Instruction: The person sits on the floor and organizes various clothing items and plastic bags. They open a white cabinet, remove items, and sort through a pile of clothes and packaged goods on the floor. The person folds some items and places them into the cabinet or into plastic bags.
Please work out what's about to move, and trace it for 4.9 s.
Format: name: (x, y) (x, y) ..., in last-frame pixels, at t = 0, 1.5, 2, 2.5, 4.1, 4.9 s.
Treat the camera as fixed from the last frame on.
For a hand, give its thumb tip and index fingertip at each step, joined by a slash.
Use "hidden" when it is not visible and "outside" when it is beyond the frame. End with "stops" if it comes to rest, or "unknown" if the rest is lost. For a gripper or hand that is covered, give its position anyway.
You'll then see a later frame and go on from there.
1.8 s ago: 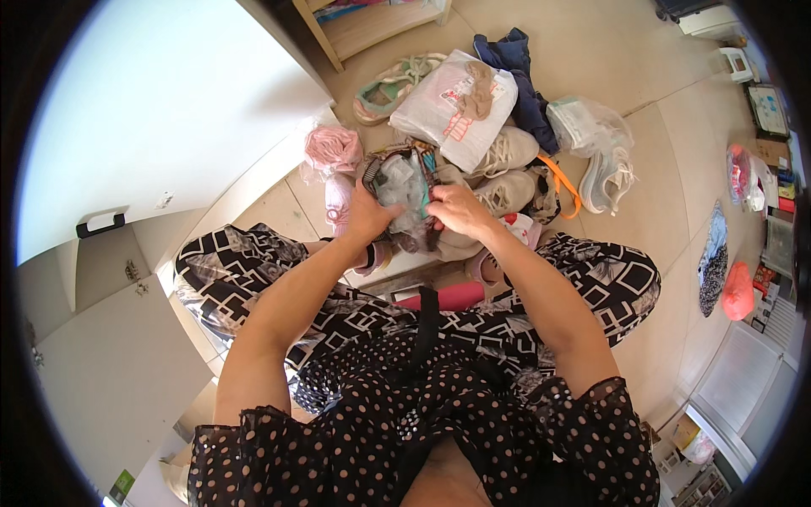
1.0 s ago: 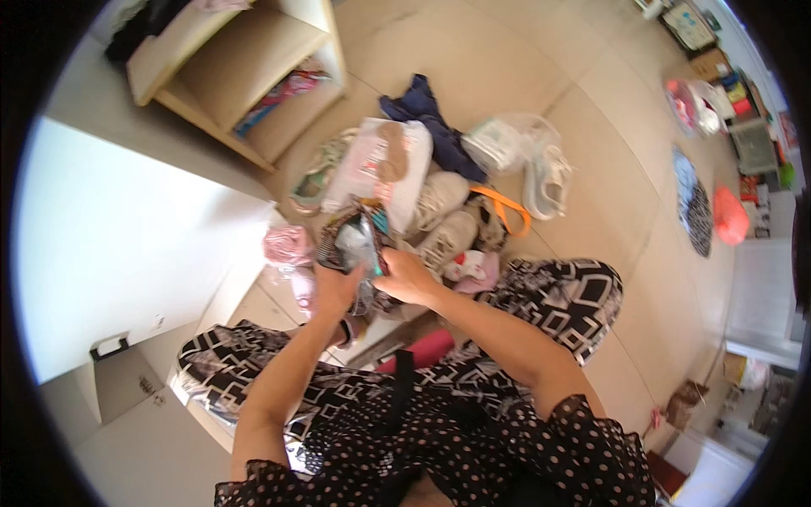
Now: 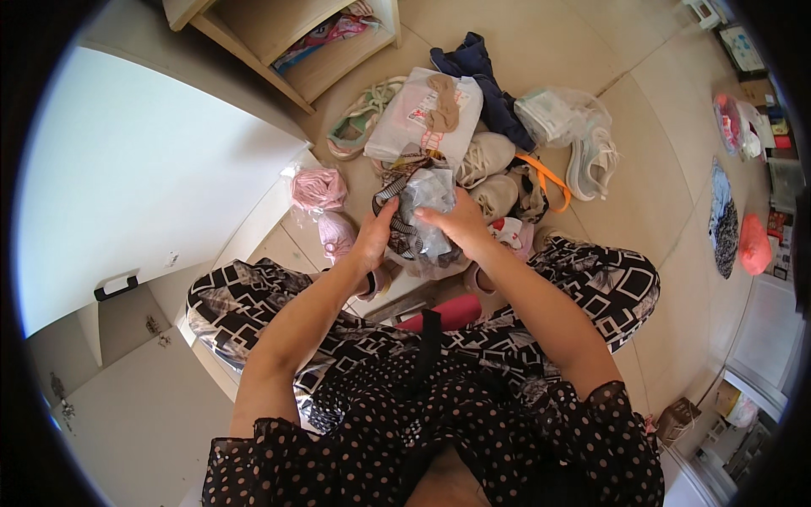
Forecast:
patterned fabric pouch with teal lining: (398, 207) outside outside outside hidden hidden
crumpled bundle of clear plastic packets: (431, 209) (614, 119) (672, 140) (662, 128) (528, 129) (444, 193)
clear plastic bag with green-and-white packet: (555, 117) (555, 117) (577, 104) (568, 87) (379, 140) (340, 161)
left hand: (392, 197)/(400, 198) (261, 21)/(272, 23) (526, 139)/(530, 123) (489, 77)/(508, 75) (335, 169)/(325, 153) (400, 222)/(406, 219)
right hand: (422, 210)/(436, 194) (657, 137)/(645, 117) (690, 165)/(683, 157) (677, 151)/(676, 145) (561, 116)/(546, 91) (441, 155)/(428, 139)

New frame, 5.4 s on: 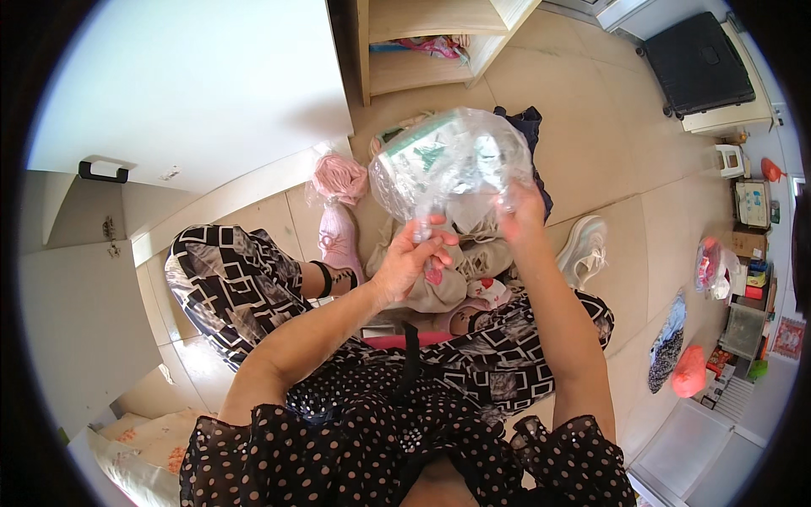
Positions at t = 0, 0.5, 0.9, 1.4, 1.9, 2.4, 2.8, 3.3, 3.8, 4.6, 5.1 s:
crumpled bundle of clear plastic packets: (488, 162) (480, 164) (451, 201) (457, 251) (471, 178) (458, 175) (447, 160) (511, 172) (427, 208) (466, 166) (454, 159)
clear plastic bag with green-and-white packet: (424, 158) (414, 155) (403, 143) (398, 155) (406, 172) (407, 169) (401, 169) (408, 152) (397, 157) (434, 146) (433, 146)
left hand: (439, 239)/(448, 231) (401, 207)/(406, 202) (403, 212)/(395, 190) (423, 241)/(428, 216) (438, 254)/(444, 218) (419, 209)/(425, 185) (418, 223)/(424, 201) (380, 194)/(381, 185) (378, 202)/(370, 179) (422, 221)/(429, 199) (391, 200)/(413, 195)
right hand: (504, 185)/(508, 168) (501, 174)/(495, 159) (471, 195)/(468, 176) (449, 224)/(422, 203) (498, 178)/(497, 166) (478, 176)/(488, 162) (478, 170)/(479, 154) (536, 172)/(537, 152) (448, 196)/(444, 181) (487, 175)/(507, 166) (511, 183)/(524, 171)

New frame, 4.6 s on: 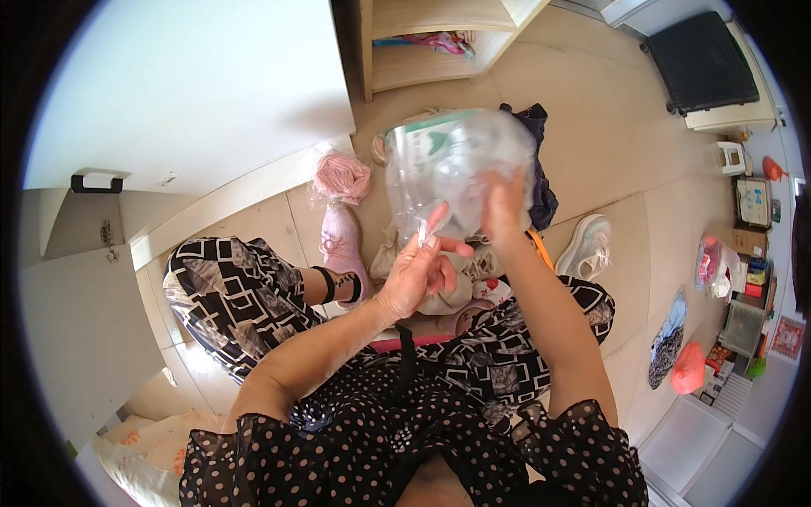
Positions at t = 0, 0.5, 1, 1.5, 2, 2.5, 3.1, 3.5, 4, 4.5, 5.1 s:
crumpled bundle of clear plastic packets: (471, 165) (460, 160) (454, 146) (452, 132) (467, 171) hidden hidden hidden hidden hidden hidden
clear plastic bag with green-and-white packet: (444, 158) (441, 157) (438, 141) (441, 133) (473, 148) (520, 185) (509, 223) (488, 197) (536, 247) (484, 249) (481, 279)
wrapped bundle of pink face masks: (341, 177) (341, 177) (341, 177) (356, 178) (390, 208) (560, 220) (491, 193) (550, 268) (613, 384) (594, 370) (576, 357)
left hand: (428, 230)/(434, 204) (396, 208)/(417, 199) (358, 180)/(316, 161) (357, 180)/(333, 168) (328, 129)/(367, 113) (527, 172)/(532, 175) (449, 154)/(427, 145) (455, 112)/(440, 93) (488, 165)/(492, 161) (495, 269)/(519, 231) (497, 211)/(489, 217)
right hand: (494, 174)/(513, 164) (518, 182)/(531, 171) (514, 168)/(522, 161) (520, 113)/(518, 110) (514, 192)/(515, 185) (563, 229)/(552, 221) (545, 263)/(534, 249) (548, 255)/(539, 245) (633, 231)/(622, 226) (507, 283)/(526, 277) (523, 229)/(525, 209)

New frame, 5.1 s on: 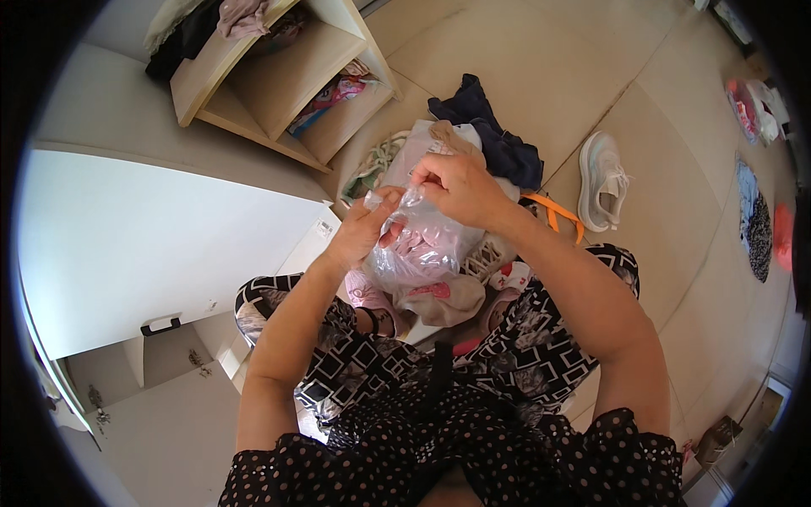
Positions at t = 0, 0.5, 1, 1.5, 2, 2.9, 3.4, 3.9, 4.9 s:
clear plastic bag with green-and-white packet: (418, 247) (429, 241) (431, 235) (418, 242) (431, 238) (424, 240) (433, 232) (302, 111) (271, 68)
wrapped bundle of pink face masks: (416, 250) (420, 247) (422, 243) hidden hidden (413, 243) (427, 238) (306, 120) (285, 51)
left hand: (393, 193)/(405, 201) (396, 214)/(391, 207) (389, 239)/(383, 243) (414, 237)/(414, 228) (408, 213)/(414, 220) (399, 220)/(403, 205) (407, 232)/(412, 214) (271, 135)/(265, 134) (378, 131)/(379, 114)
right hand: (420, 192)/(413, 178) (418, 208)/(400, 198) (479, 201)/(481, 203) (410, 230)/(410, 221) (429, 216)/(428, 209) (423, 210)/(414, 206) (446, 207)/(440, 205) (435, 201)/(432, 185) (440, 263)/(433, 249)

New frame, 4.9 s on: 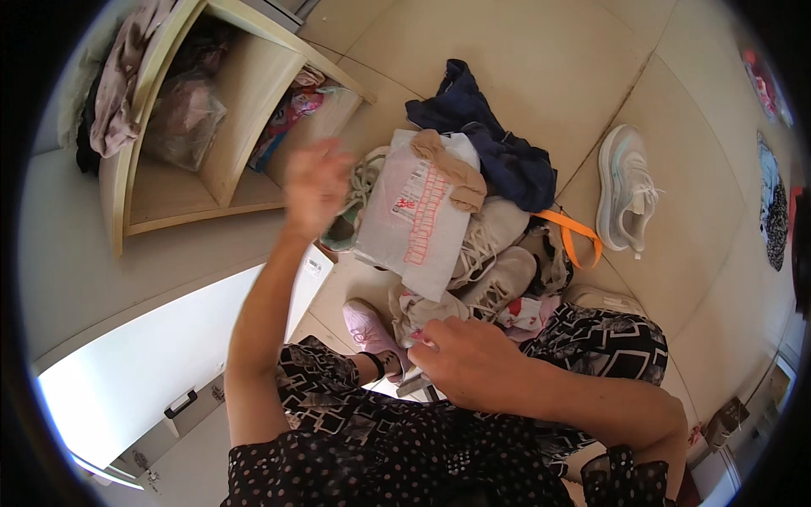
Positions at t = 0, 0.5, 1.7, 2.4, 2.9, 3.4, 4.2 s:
tan sheer sock: (450, 169) (427, 148) (222, 397) (194, 422) (315, 429) (139, 429) hidden
white cabinet door with black handle: (158, 336) (158, 336) (158, 336) (128, 326) (155, 445) (155, 455) (159, 471)
left hand: (339, 172)/(336, 149) (397, 146)/(404, 147) (212, 395)/(203, 388) (178, 416)/(178, 410) (304, 418)/(306, 414) (136, 440)/(124, 409) (172, 342)/(168, 328)
right hand: (436, 368)/(426, 352) (467, 331)/(468, 316) (392, 288)/(380, 257) (106, 445)/(87, 435) (123, 499)/(107, 473) (128, 500)/(109, 481) unknown

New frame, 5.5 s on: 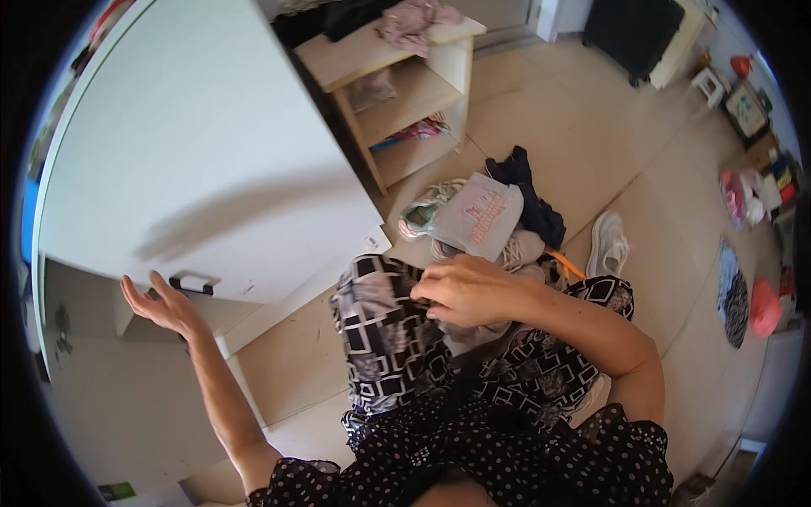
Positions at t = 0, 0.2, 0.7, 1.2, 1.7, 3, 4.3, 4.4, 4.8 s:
white cabinet door with black handle: (203, 165) (196, 183) stops
beige short sock: hidden hidden (439, 115) (439, 115) (440, 154) (481, 193) (162, 318) (142, 329) hidden
pale pink short sock: hidden hidden (445, 117) (445, 117) (450, 155) (501, 184) (264, 332) (242, 349) (163, 379)
left hand: (151, 274)/(129, 274) (336, 233)/(344, 211) (419, 180)/(419, 159) (436, 146)/(434, 133) (429, 174)/(422, 170) (451, 169)/(454, 168) (172, 321)/(170, 305) (160, 321)/(160, 313) (196, 347)/(191, 344)
right hand: (434, 312)/(427, 300) (479, 312)/(478, 307) (508, 320)/(506, 318) (514, 306)/(511, 304) (512, 311)/(511, 311) (500, 211)/(493, 196) (258, 256)/(253, 255) (229, 284)/(221, 277) (152, 322)/(138, 307)

